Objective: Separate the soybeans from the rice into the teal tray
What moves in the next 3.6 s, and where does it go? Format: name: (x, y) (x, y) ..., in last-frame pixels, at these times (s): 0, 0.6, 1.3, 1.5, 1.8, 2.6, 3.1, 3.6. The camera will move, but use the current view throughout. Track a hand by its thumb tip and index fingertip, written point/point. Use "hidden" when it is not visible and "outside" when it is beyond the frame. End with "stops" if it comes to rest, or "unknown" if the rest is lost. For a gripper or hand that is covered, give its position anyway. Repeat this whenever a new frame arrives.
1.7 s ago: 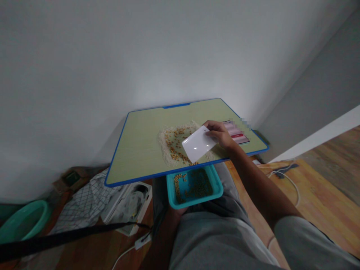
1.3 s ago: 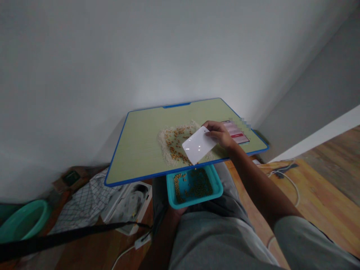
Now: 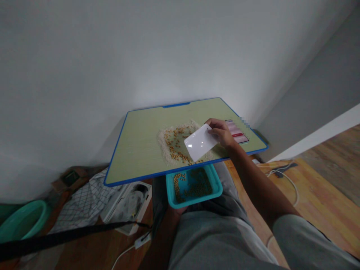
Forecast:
white plastic scraper: (200, 143) (220, 152) (220, 152) (219, 153) (221, 152) (216, 154) (215, 156) (212, 154)
right hand: (208, 133)/(207, 129) (233, 150)/(235, 148) (232, 152)/(235, 150) (231, 152)/(234, 151) (233, 151)/(235, 150) (229, 153)/(230, 151) (228, 154)/(229, 151) (225, 153)/(226, 151)

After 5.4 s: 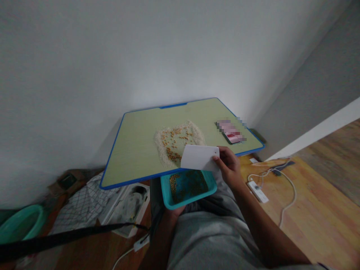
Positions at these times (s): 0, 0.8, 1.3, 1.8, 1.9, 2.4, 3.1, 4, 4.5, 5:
white plastic scraper: (200, 157) (209, 158) (216, 151) (209, 155) (209, 155) (207, 155) stops
right hand: (213, 156)/(213, 153) (221, 157)/(223, 154) (228, 153)/(229, 150) (222, 155)/(222, 152) (221, 155)/(222, 152) (220, 156)/(220, 153) stops

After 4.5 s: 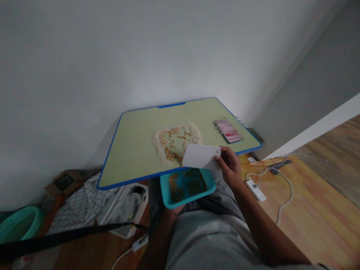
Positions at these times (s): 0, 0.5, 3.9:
white plastic scraper: (201, 157) (203, 154) (211, 153)
right hand: (214, 156)/(215, 152) (216, 155)/(216, 152) (218, 159)/(226, 159)

